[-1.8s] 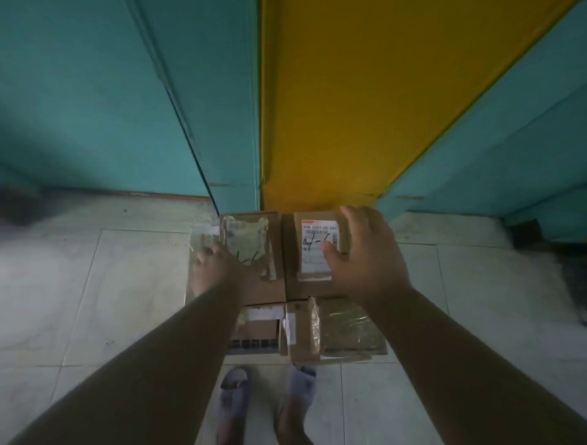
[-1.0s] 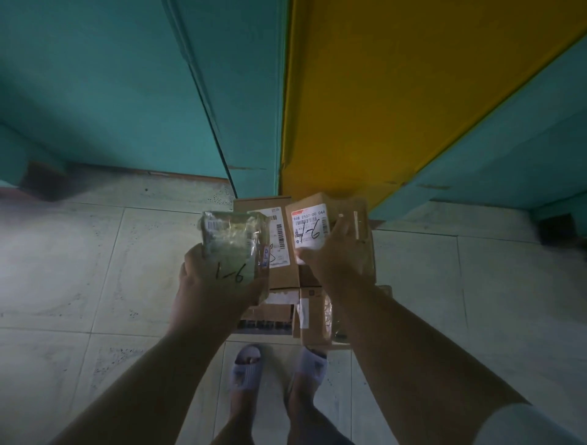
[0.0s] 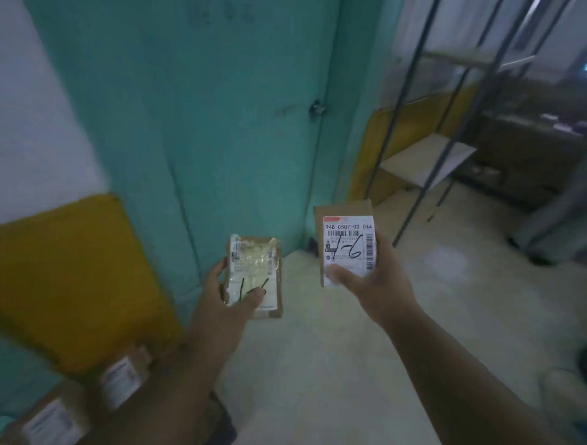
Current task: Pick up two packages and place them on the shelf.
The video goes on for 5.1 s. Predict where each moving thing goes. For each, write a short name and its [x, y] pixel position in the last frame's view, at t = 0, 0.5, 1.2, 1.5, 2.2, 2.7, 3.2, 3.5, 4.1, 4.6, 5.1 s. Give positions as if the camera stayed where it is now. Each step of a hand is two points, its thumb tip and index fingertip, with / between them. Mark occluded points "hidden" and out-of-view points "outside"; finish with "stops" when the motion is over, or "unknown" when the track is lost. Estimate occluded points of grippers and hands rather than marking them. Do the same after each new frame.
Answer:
small plastic-wrapped parcel marked 1-6: [254, 276] [426, 184] [584, 115] [581, 80] [532, 38] [484, 35] [492, 43] [492, 47] [492, 47] hidden hidden
brown box with white label marked 1-6: [346, 244] [558, 144] outside outside outside [575, 8] [538, 23] [525, 37] outside hidden hidden
left hand: [261, 291]/[233, 261] [445, 189]/[425, 163] outside/[584, 99] outside/[586, 62] [558, 39]/[553, 25] [514, 33]/[505, 25] [524, 33]/[520, 25] [528, 51]/[525, 44] [551, 90]/[542, 87] [568, 158]/[566, 154] [510, 277]/[513, 290]
right hand: [329, 271]/[348, 236] [537, 161]/[566, 134] outside outside outside [554, 21]/[555, 8] [525, 26]/[515, 27] [514, 30]/[500, 35] outside outside [525, 196]/[484, 170]

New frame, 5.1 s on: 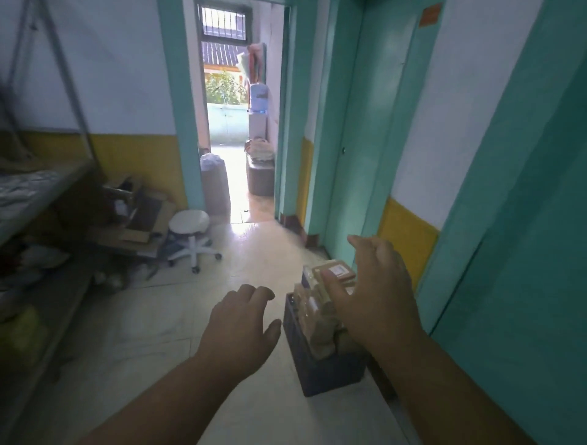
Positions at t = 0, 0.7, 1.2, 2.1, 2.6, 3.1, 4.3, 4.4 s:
taped brown box with red and blue sticker: hidden hidden [317, 246] [325, 282] [323, 235] [316, 206] [309, 250] [310, 255]
flat printed cardboard box with white labels: hidden hidden [314, 282] [314, 282] [314, 282] [314, 282] [319, 295] [320, 301]
left hand: [283, 316]/[277, 290] [319, 233]/[321, 223] [324, 229]/[331, 225] [314, 285]/[324, 282] [323, 240]/[325, 244] [315, 208]/[323, 216] [305, 254]/[308, 256] [306, 258]/[309, 260]
right hand: [325, 268]/[349, 238] [345, 202]/[362, 193] [340, 210]/[358, 208] [325, 292]/[330, 295] [323, 244]/[342, 239] [331, 203]/[333, 227] [315, 294]/[327, 299] [318, 301]/[333, 308]

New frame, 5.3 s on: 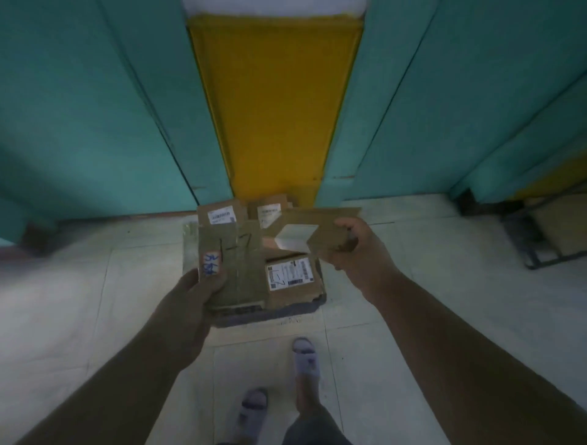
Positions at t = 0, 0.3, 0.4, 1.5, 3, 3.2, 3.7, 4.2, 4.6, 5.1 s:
taped brown box with red and blue sticker: [233, 266] [294, 258] [342, 251] outside outside outside outside outside outside outside
flat printed cardboard box with white labels: [310, 232] [409, 221] [488, 225] outside outside outside outside outside outside outside
left hand: [224, 272]/[233, 263] [288, 271]/[294, 254] [345, 270]/[345, 251] outside outside outside outside outside outside outside
right hand: [316, 252]/[333, 225] [422, 260]/[442, 249] [493, 268]/[521, 259] outside outside outside outside outside outside outside

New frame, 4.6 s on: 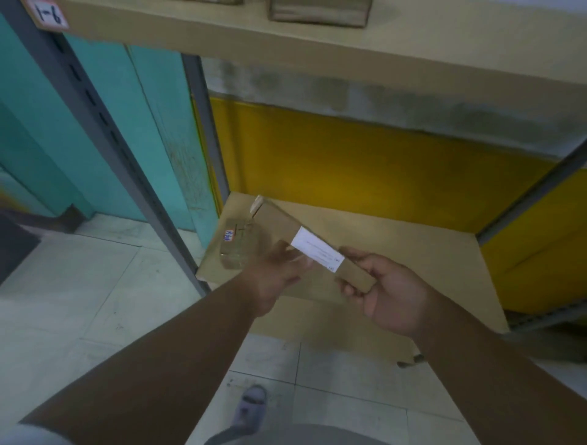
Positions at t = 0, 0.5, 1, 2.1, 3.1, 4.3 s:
flat printed cardboard box with white labels: [312, 244] [305, 270] [246, 255] [291, 230] [207, 252] hidden
left hand: [315, 260]/[310, 245] [291, 271]/[278, 270] [244, 253]/[236, 238] [250, 274]/[243, 256] [78, 334]/[71, 312] outside
right hand: [349, 267]/[335, 253] [322, 292]/[329, 270] [286, 221]/[297, 205] [296, 263]/[306, 247] [83, 303]/[99, 273] outside

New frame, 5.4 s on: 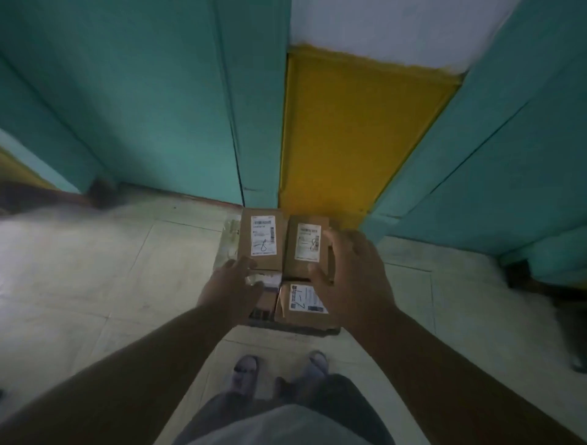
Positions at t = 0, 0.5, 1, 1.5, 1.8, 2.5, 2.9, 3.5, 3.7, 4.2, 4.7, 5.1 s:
flat box marked 1-8 with small sticker: [262, 239] [262, 237] [258, 232] [253, 239] [277, 241] outside outside outside outside outside outside outside
flat cardboard box marked 1-8: [307, 247] [307, 247] [308, 244] [304, 235] [356, 243] outside outside hidden hidden outside outside outside
left hand: [261, 283]/[257, 264] [269, 251]/[235, 251] [261, 255]/[253, 247] [253, 266]/[245, 255] [272, 283]/[268, 258] outside outside outside outside outside outside outside
right hand: [311, 261]/[326, 230] [301, 263]/[312, 248] [298, 260]/[328, 250] [302, 253]/[320, 246] [349, 274]/[378, 266] outside outside unknown

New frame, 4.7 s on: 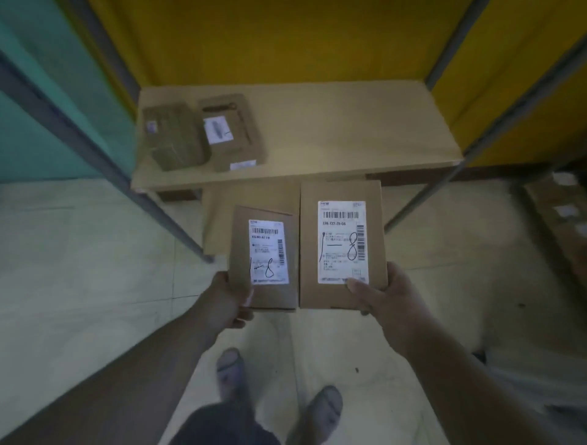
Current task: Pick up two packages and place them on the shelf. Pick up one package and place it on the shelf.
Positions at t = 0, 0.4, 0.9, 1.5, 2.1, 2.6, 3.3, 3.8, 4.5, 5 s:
flat box marked 1-8 with small sticker: [264, 258] [225, 262] [229, 234] [229, 218] [229, 218] [229, 218] hidden hidden hidden hidden
flat cardboard box marked 1-8: [342, 245] [280, 248] [263, 222] [267, 218] [259, 216] [259, 216] hidden hidden hidden hidden
left hand: [259, 285]/[246, 283] [218, 283]/[208, 280] [231, 249]/[223, 251] [222, 239]/[213, 235] [249, 280]/[247, 268] [165, 375]/[158, 357] outside outside outside outside
right hand: [348, 284]/[356, 270] [285, 268]/[290, 262] [272, 238]/[271, 232] [275, 230]/[277, 224] [269, 238]/[272, 228] [172, 323]/[167, 297] outside unknown

